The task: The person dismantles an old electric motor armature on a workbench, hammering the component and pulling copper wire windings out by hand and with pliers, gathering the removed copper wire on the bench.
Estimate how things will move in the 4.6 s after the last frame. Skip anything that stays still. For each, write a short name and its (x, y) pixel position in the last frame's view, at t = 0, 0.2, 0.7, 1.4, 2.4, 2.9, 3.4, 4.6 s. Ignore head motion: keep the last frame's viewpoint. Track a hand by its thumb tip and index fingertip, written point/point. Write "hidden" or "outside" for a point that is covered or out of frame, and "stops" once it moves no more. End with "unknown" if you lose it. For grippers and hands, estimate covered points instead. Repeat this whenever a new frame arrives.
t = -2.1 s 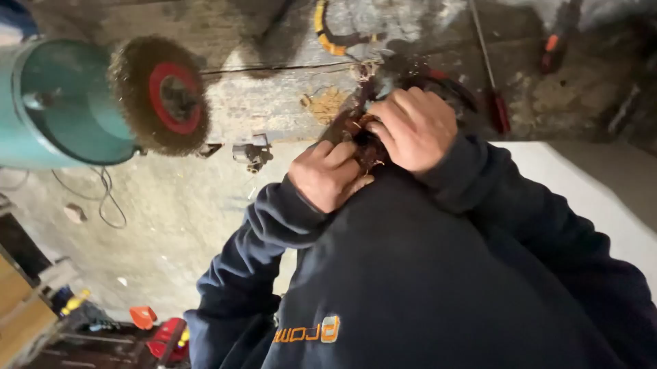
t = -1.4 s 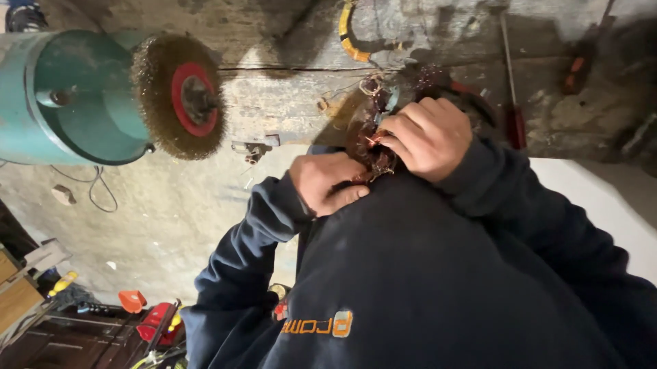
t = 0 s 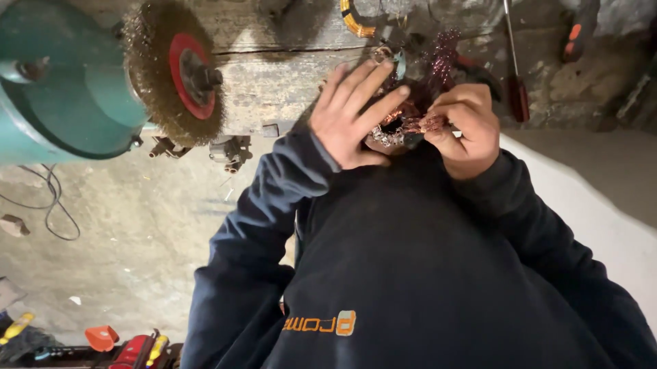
motor core with copper windings: (396, 121) (402, 113) (405, 123) (417, 120) (428, 123) (420, 128) (408, 115) (386, 105)
red and black handled cutting pliers: (472, 70) (472, 70) (472, 70) (472, 70) (566, 105) (526, 132) (470, 138) (446, 120)
left hand: (383, 165)/(403, 86) (395, 158)/(409, 86) (395, 175)/(373, 123) (399, 153)/(397, 123) (345, 108)/(339, 68) (408, 163)/(391, 162) (393, 131)/(379, 148) (376, 132)/(352, 140)
right hand: (419, 128)/(429, 117) (391, 152)/(389, 139) (451, 145)/(470, 133) (429, 137)/(446, 133) (534, 149)/(525, 112) (502, 153)/(516, 115) (475, 159)/(497, 115) (465, 129)/(475, 112)

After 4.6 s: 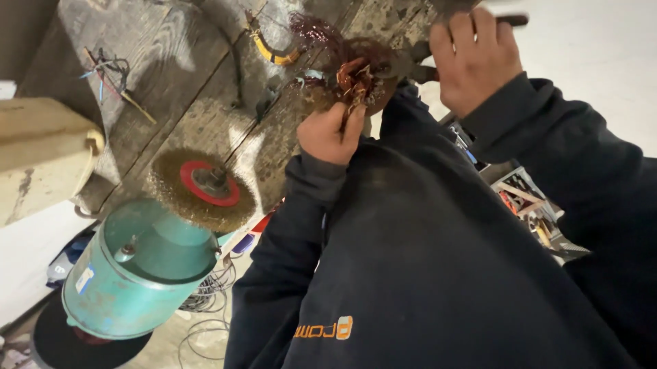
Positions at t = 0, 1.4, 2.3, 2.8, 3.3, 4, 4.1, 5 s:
motor core with copper windings: (361, 78) (380, 70) (384, 73) (392, 65) (400, 38) (399, 33) (402, 33) (380, 53)
red and black handled cutting pliers: (419, 62) (434, 49) (438, 56) (454, 62) (451, 55) (452, 55) (452, 57) (431, 77)
left hand: (362, 107)/(344, 125) (372, 77)/(379, 51) (380, 80)/(388, 52) (382, 72)/(396, 40) (418, 82)/(357, 6) (427, 59)/outside (425, 62)/outside (397, 75)/(360, 17)
right hand: (451, 58)/(450, 36) (465, 39)/outside (474, 52)/(468, 26) (485, 73)/(488, 50) (474, 66)/(468, 40) (451, 67)/(449, 44) (453, 67)/(449, 44) (432, 107)/(423, 85)

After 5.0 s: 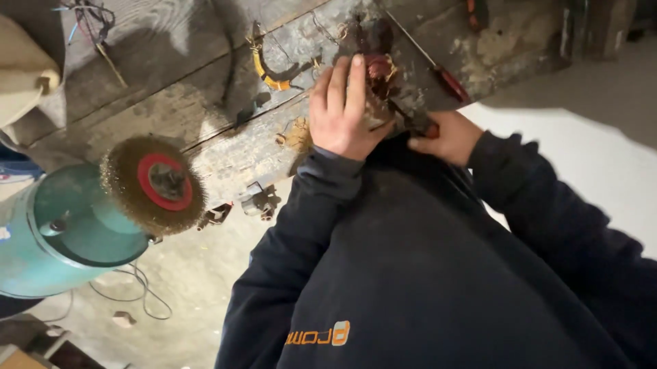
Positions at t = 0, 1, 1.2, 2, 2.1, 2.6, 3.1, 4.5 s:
motor core with copper windings: (372, 90) (357, 109) (351, 115) (381, 134) (387, 127) (383, 135) (376, 123) (367, 98)
red and black handled cutting pliers: (416, 121) (464, 133) (494, 105) (493, 121) (483, 134) (487, 109) (485, 91) (434, 89)
left hand: (385, 112)/(357, 56) (370, 141)/(313, 71) (365, 154)/(289, 88) (385, 146)/(384, 109) (397, 144)/(391, 107) (383, 141)/(380, 127) (361, 144)/(346, 126) (349, 114)/(332, 102)
right hand: (412, 146)/(407, 126) (452, 148)/(460, 120) (483, 129)/(490, 119) (475, 175)/(461, 149) (474, 170)/(470, 135) (476, 143)/(487, 106) (482, 115)/(490, 80) (466, 85)/(455, 57)

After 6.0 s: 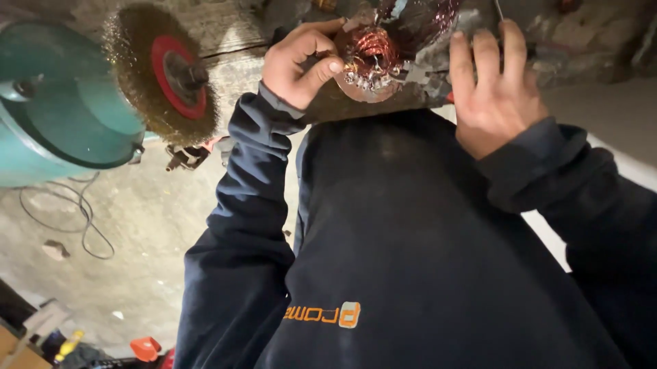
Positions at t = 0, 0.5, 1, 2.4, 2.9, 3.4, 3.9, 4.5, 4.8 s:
motor core with copper windings: (370, 62) (365, 45) (389, 54) (404, 112) (435, 36) (445, 29) (443, 38) (440, 38) (415, 44)
red and black handled cutting pliers: (436, 80) (434, 62) (474, 82) (307, 21) (603, 46) (546, 13) outside outside (483, 3)
left hand: (341, 64)/(331, 55) (338, 57)/(328, 52) (396, 72)/(400, 35) (411, 97)/(406, 87) outside (415, 28)/outside (417, 11)/outside outside outside
right hand: (464, 82)/(461, 34) (462, 77)/(462, 41) (477, 109)/(491, 53) (349, 25)/(354, 3) (567, 96)/(564, 70) (562, 16)/outside outside outside outside

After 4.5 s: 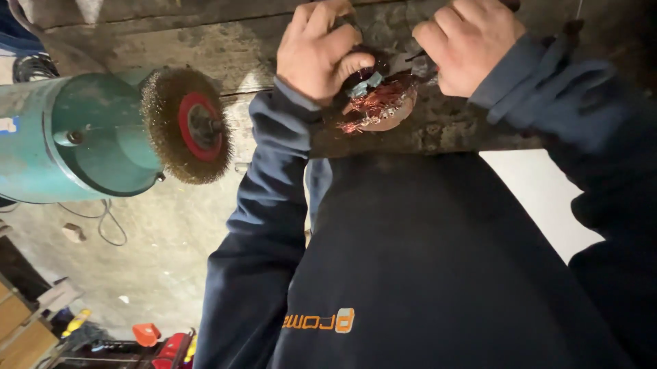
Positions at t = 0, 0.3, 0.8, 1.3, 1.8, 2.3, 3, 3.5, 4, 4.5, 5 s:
motor core with copper windings: (383, 101) (371, 101) (358, 116) (353, 111) (365, 105) (370, 101) (362, 112) (371, 109) (374, 114) (372, 105) (370, 108)
red and black handled cutting pliers: (426, 64) (428, 71) (422, 81) (434, 87) (414, 85) (410, 91) (430, 109) (426, 108) (433, 112) (421, 107) (414, 107)
left hand: (376, 55)/(351, 33) (367, 56)/(344, 36) (349, 99)/(348, 79) (314, 50)/(287, 1) (404, 72)/(397, 44) (406, 69)/(406, 34) (360, 144)/(334, 61) (378, 128)/(353, 64) (375, 144)/(354, 75) (377, 126)/(354, 71) (374, 130)/(352, 71)
right hand: (445, 49)/(439, 36) (439, 54)/(421, 34) (461, 83)/(450, 73) (467, 106)/(471, 93) (439, 91)/(431, 54) (433, 88)/(428, 69) (426, 122)/(442, 100) (428, 122)/(431, 89) (435, 127)/(433, 91) (424, 120)/(430, 89) (420, 128)/(426, 88)

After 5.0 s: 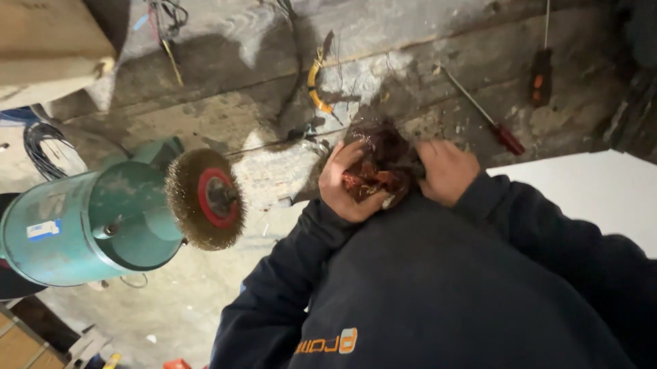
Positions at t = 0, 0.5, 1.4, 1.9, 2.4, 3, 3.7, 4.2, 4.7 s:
motor core with copper windings: (376, 174) (382, 179) (372, 184) (386, 190) (394, 170) (380, 156) (372, 167) (384, 171) (393, 169)
left hand: (382, 191)/(357, 151) (385, 197)/(363, 153) (371, 191)/(356, 155) (384, 158)/(366, 121) (400, 181)/(393, 179) (399, 181)/(392, 177) (391, 114)/(384, 105) (400, 132)/(390, 123) (396, 152)/(394, 145)
right hand: (421, 180)/(420, 148) (422, 174)/(419, 155) (411, 181)/(417, 159) (410, 175)/(420, 157) (421, 170)/(431, 156) (419, 166)/(433, 155) (425, 165)/(432, 150) (424, 161)/(433, 149) (430, 161)/(437, 145)

